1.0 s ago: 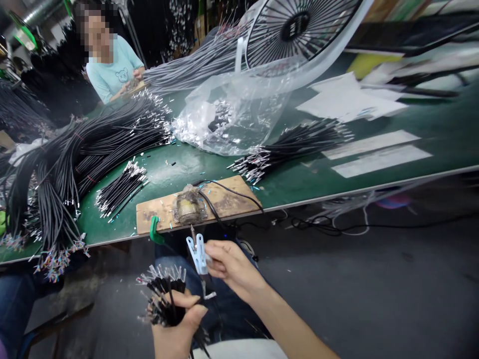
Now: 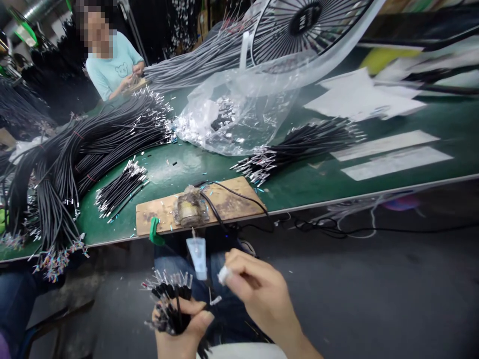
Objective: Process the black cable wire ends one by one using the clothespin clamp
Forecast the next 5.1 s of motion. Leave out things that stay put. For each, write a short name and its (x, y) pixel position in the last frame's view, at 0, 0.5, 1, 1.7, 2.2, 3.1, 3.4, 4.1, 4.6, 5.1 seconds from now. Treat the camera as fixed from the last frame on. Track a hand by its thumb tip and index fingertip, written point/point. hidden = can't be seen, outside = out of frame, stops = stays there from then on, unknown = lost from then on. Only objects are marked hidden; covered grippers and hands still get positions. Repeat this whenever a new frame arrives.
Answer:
bundle of short black cables: (175, 309) (190, 321) (186, 323) (185, 319) (178, 309) (172, 300) (177, 309) (186, 317) stops
left hand: (208, 310)/(204, 313) (214, 319)/(218, 312) (199, 308)/(202, 321) (207, 308)/(202, 324) (205, 302)/(202, 307) (202, 297)/(196, 304) (195, 294)/(197, 280) (212, 310)/(207, 319) (191, 302)/(197, 322) (204, 305)/(204, 321)
right hand: (216, 265)/(227, 289) (214, 290)/(221, 310) (205, 294)/(210, 311) (209, 288)/(217, 313) (204, 283)/(205, 290) (211, 233)/(208, 258) (217, 269)/(227, 293) (199, 290)/(210, 316) (205, 289)/(204, 310) (214, 290)/(213, 308)

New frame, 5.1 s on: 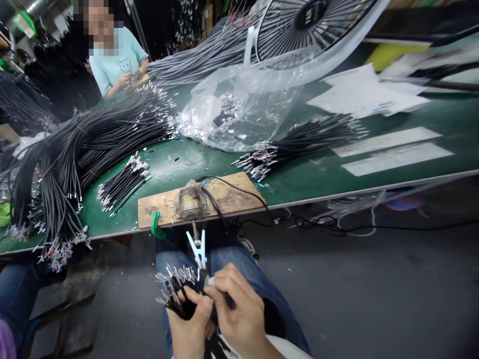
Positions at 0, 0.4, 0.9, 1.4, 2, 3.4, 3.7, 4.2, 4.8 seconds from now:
bundle of short black cables: (185, 304) (174, 305) (177, 305) (177, 303) (177, 294) (170, 279) (170, 285) (177, 298) (187, 301)
left hand: (203, 294)/(202, 310) (195, 291)/(197, 299) (194, 293)/(198, 308) (191, 290)/(196, 302) (207, 296)/(205, 303) (197, 276)/(194, 283) (199, 284)/(194, 290) (199, 286)/(202, 283) (212, 298)/(206, 309)
right hand: (213, 279)/(212, 295) (219, 283)/(225, 302) (209, 280)/(215, 303) (211, 273)/(210, 292) (211, 283)/(222, 302) (200, 231)/(189, 243) (216, 228)/(198, 239) (203, 279)/(197, 284) (201, 282)/(209, 299)

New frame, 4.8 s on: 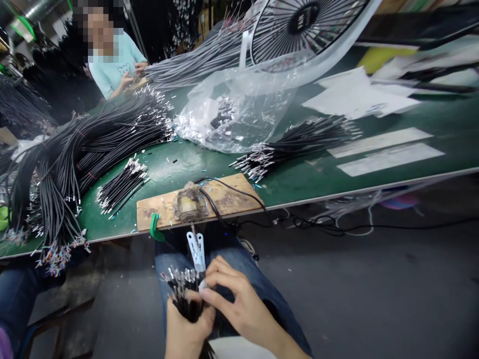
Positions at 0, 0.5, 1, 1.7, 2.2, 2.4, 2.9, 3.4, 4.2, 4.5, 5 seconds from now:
bundle of short black cables: (187, 304) (185, 307) (187, 308) (171, 304) (163, 289) (165, 289) (170, 289) (177, 305) (185, 310) stops
left hand: (213, 301)/(206, 312) (199, 297)/(205, 313) (208, 302)/(205, 319) (201, 298)/(200, 303) (194, 285)/(193, 288) (195, 283)/(196, 286) (200, 287)/(199, 290) (200, 291)/(201, 280) (211, 304)/(206, 311) (211, 307)/(201, 306) (206, 303)/(208, 314)
right hand: (201, 284)/(209, 302) (207, 277)/(211, 296) (206, 278)/(216, 299) (197, 237)/(205, 257) (198, 228)/(200, 252) (188, 232)/(198, 254) (206, 229)/(208, 255) (207, 285)/(209, 296) (195, 297)/(188, 285) (198, 292)/(200, 292) (202, 275)/(203, 272)

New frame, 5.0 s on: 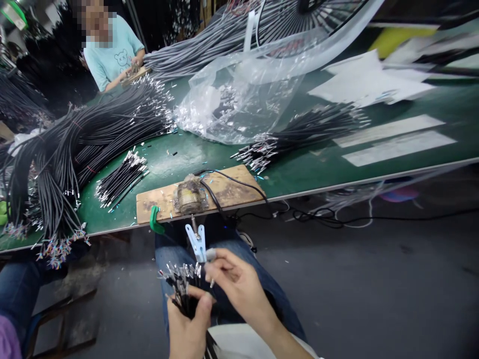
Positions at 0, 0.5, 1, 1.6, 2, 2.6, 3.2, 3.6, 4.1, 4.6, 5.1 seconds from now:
bundle of short black cables: (186, 301) (184, 301) (187, 297) (184, 296) (176, 298) (178, 296) (173, 293) (176, 295) (179, 295) (172, 291) (162, 286)
left hand: (205, 293)/(208, 304) (200, 289)/(206, 302) (195, 284)/(206, 304) (196, 282)/(202, 299) (201, 286)/(204, 291) (192, 280)/(200, 299) (188, 277)/(194, 296) (189, 279)/(194, 299) (192, 277)/(199, 298) (205, 297)/(204, 303) (191, 283)/(189, 286)
right hand: (201, 266)/(203, 263) (208, 271)/(210, 266) (210, 273)/(211, 293) (209, 273)/(211, 290) (209, 261)/(215, 274) (217, 260)/(216, 277) (212, 266)/(212, 277) (204, 268)/(206, 285) (200, 268)/(191, 274) (213, 288)/(218, 304) (186, 228)/(201, 248)

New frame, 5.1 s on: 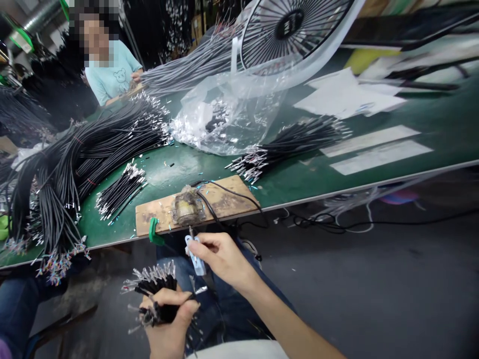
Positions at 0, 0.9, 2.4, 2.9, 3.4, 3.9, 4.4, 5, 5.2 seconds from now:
bundle of short black cables: (162, 301) (171, 293) (169, 287) (173, 300) (181, 303) (165, 302) (171, 288) (177, 304) (186, 309)
left hand: (192, 297)/(190, 301) (197, 289)/(197, 294) (195, 280)/(199, 288) (185, 294)/(193, 313) (191, 294)/(201, 317) (191, 298)/(193, 303) (198, 281)/(200, 287) (193, 290)/(197, 281) (210, 303)/(214, 301)
right hand: (185, 240)/(201, 260) (208, 243)/(207, 271) (200, 238)/(190, 256) (215, 268)/(211, 282) (205, 291)/(207, 306) (200, 239)/(191, 256) (196, 238)/(185, 254) (215, 267)/(216, 278) (197, 299)/(192, 302)

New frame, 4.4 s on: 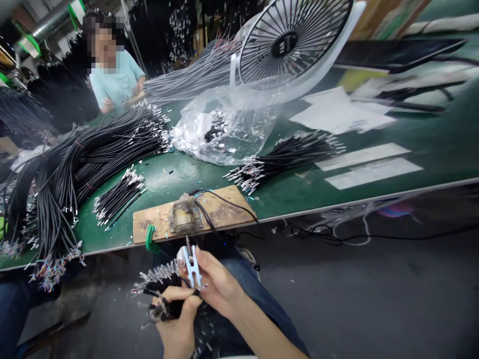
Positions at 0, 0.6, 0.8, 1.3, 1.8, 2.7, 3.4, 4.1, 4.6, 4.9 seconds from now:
bundle of short black cables: (166, 299) (172, 316) (181, 322) (178, 326) (178, 324) (180, 323) (157, 314) (165, 315) (181, 326) (184, 328)
left hand: (193, 293)/(195, 299) (188, 302)/(192, 292) (205, 316)/(209, 314) (185, 309)/(198, 322) (187, 305)/(198, 327) (198, 312)/(205, 321) (190, 310)/(190, 309) (195, 312)/(195, 313) (202, 321)/(203, 318) (199, 323)/(201, 329)
right hand: (192, 248)/(181, 265) (211, 279)/(212, 290) (192, 312)/(186, 315) (195, 295)/(203, 323) (203, 301)/(200, 323) (202, 301)/(206, 314) (193, 250)/(178, 264) (212, 256)/(197, 262) (189, 317)/(184, 322) (195, 307)/(203, 326)

